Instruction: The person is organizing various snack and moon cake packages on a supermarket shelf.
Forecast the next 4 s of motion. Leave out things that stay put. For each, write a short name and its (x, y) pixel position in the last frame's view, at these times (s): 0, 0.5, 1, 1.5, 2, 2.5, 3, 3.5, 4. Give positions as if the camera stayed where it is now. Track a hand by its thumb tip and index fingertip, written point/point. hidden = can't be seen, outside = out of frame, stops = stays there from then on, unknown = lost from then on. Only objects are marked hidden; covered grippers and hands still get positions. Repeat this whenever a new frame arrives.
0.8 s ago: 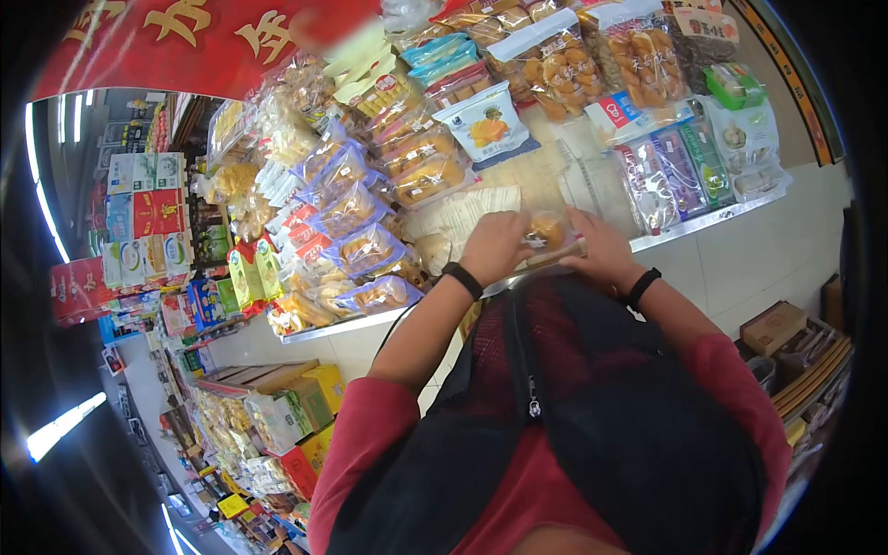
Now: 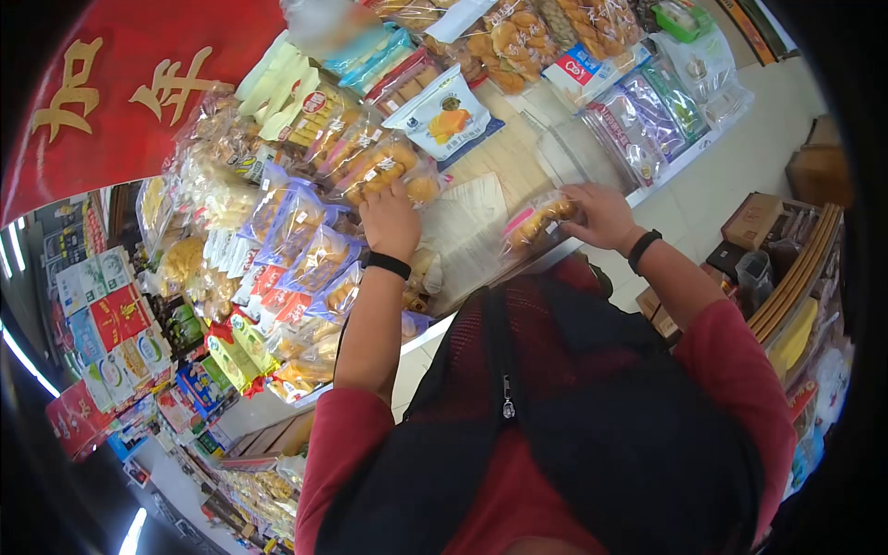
clear pink-zip bag of golden pastries: (413, 187) (523, 147) (529, 132) (529, 132) (529, 132) hidden hidden hidden hidden
clear pink-zip bag of golden pastries: (377, 168) (377, 168) (373, 168) (387, 163) (437, 160) (521, 125) (518, 133) stops
clear pink-zip bag of golden pastries: (352, 148) (352, 148) (352, 148) (352, 148) (352, 148) (352, 148) (363, 150) (355, 144) (436, 154)
left hand: (408, 204)/(395, 182) (515, 152)/(502, 129) (429, 126)/(418, 103) (400, 181)/(377, 170) (433, 179)/(401, 158) (516, 117)/(499, 78) (382, 144)/(342, 127) (382, 161)/(351, 155) (443, 162)/(399, 141)

